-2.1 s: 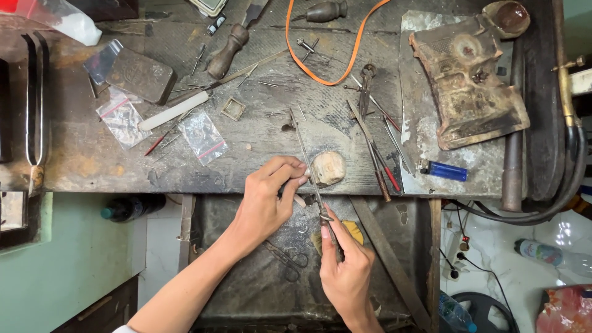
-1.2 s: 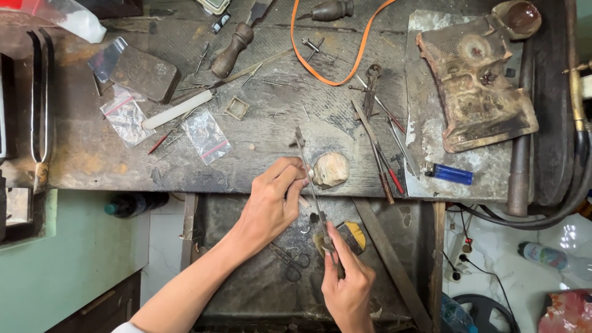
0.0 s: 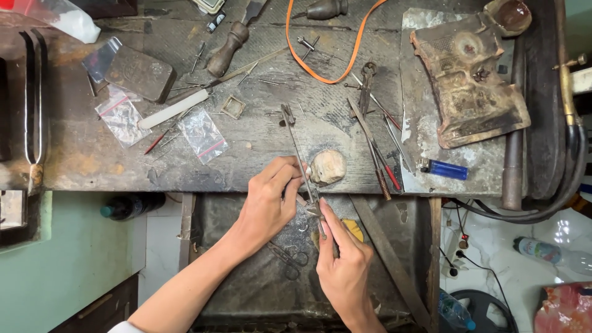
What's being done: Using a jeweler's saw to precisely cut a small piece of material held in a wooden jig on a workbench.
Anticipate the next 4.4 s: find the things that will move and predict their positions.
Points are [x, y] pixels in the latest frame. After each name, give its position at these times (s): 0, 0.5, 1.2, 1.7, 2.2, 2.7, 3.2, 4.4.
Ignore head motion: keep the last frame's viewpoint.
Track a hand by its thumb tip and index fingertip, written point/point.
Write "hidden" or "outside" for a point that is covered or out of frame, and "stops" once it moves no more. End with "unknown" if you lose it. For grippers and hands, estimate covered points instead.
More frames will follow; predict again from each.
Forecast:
jeweler's saw: [305, 176] [308, 189] [320, 187] [301, 175] [305, 183] [321, 207] [304, 176] [310, 188]
right hand: [324, 226]/[322, 204] [325, 240]/[326, 216] [332, 234]/[335, 212] [324, 224]/[323, 204] [324, 233]/[324, 210] [329, 256]/[333, 238] [329, 226]/[327, 205] [328, 239]/[328, 217]

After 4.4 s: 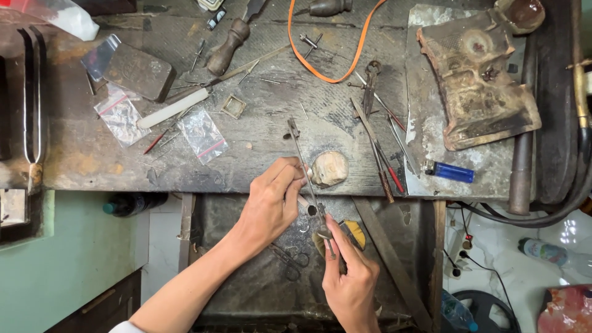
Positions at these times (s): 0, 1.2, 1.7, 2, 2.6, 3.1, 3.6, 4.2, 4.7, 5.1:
jeweler's saw: [312, 191] [303, 176] [303, 178] [307, 188] [318, 198] [306, 180] [304, 177] [320, 206] [314, 181] [305, 176]
right hand: [329, 243]/[329, 220] [327, 229]/[326, 207] [326, 229]/[324, 207] [328, 237]/[328, 215] [335, 250]/[337, 229] [328, 230]/[329, 210] [327, 230]/[325, 207] [335, 256]/[336, 235] [330, 231]/[329, 207] [328, 228]/[328, 205]

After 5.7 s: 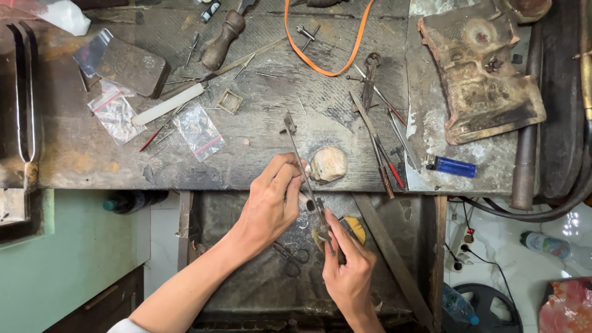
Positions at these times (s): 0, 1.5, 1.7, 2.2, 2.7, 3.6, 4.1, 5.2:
jeweler's saw: [308, 184] [298, 173] [299, 177] [318, 201] [312, 178] [319, 195] [336, 198] [462, 123]
small silver ring: [308, 168] [308, 170] [307, 169] [308, 169] [307, 171] [307, 170] [306, 170] [342, 180]
left hand: [297, 174]/[298, 180] [295, 174]/[299, 181] [292, 174]/[301, 178] [300, 174]/[303, 177] [301, 174]/[301, 179] [300, 174]/[300, 176] [303, 174]/[301, 172] [340, 187]/[338, 167]
right hand: [329, 237]/[329, 213] [326, 225]/[324, 202] [327, 229]/[325, 207] [338, 256]/[339, 233] [327, 226]/[327, 204] [332, 244]/[334, 221] [337, 254]/[341, 231] [352, 185]/[364, 168]

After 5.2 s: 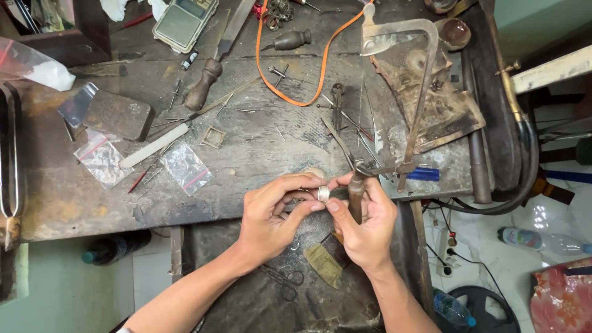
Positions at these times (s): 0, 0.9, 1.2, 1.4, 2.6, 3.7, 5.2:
jeweler's saw: [413, 134] [412, 135] [412, 135] [413, 134] [419, 134] [424, 142] [367, 195]
small silver ring: [323, 194] [323, 197] [324, 197] [324, 197] [323, 195] [316, 191] [269, 182]
white wax stick: [154, 146] [154, 146] [154, 146] [154, 146] [154, 146] [154, 146] [165, 137]
left hand: [321, 200]/[317, 183] [324, 203]/[318, 185] [323, 203]/[319, 185] [324, 203]/[319, 183] [322, 203]/[316, 182] [311, 200]/[304, 172] [152, 142]/[146, 146]
right hand: [332, 198]/[340, 182] [332, 200]/[342, 184] [332, 200]/[341, 184] [333, 200]/[342, 184] [328, 202]/[342, 185] [334, 202]/[345, 184] [343, 261]/[349, 230]

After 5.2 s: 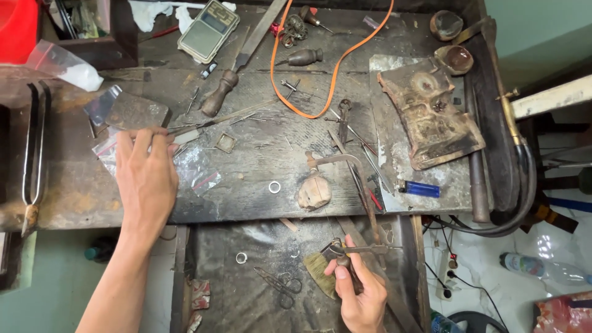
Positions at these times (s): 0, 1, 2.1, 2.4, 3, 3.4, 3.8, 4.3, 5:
jeweler's saw: [368, 205] [335, 216] [367, 203] [356, 206] [352, 199] [329, 204] [331, 198] [349, 199] [343, 192]
small silver ring: [275, 187] [275, 187] [275, 187] [311, 191] [319, 188] [299, 196] [299, 194] [317, 189] [323, 187]
white wax stick: [181, 139] [298, 236] [168, 144] stops
left hand: [170, 143]/[164, 146] [300, 242]/[310, 234] [285, 197]/[285, 174] [310, 193]/[315, 185] [317, 193]/[318, 183] [299, 200]/[298, 199] [294, 197]/[300, 184] [317, 192]/[320, 188] [319, 190]/[321, 191]
right hand: [342, 268]/[350, 239] [330, 274]/[336, 249] [344, 272]/[361, 234] [343, 272]/[336, 263] [343, 256]/[346, 237] [327, 262]/[329, 244] [328, 258]/[330, 240] [340, 253]/[343, 235] [341, 249]/[341, 232]

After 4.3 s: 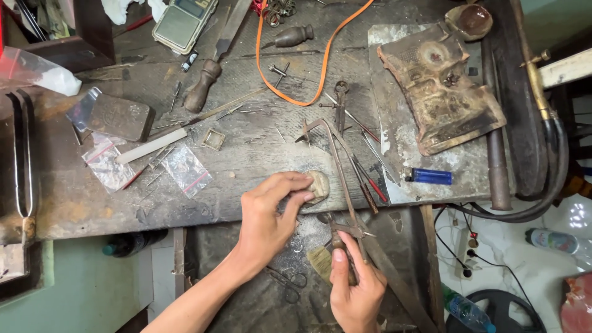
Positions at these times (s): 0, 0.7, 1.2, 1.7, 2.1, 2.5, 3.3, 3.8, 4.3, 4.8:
jeweler's saw: [347, 194] [340, 187] [339, 187] [349, 205] [355, 215] [349, 199] [354, 207] [354, 208] [354, 194] [348, 193]
right hand: [338, 254]/[341, 234] [339, 250]/[339, 230] [339, 248]/[339, 230] [350, 265]/[346, 246] [355, 272]/[353, 253] [352, 258]/[347, 238] [360, 268]/[355, 252] [361, 271]/[357, 255] [355, 255]/[353, 237] [348, 255]/[347, 236]

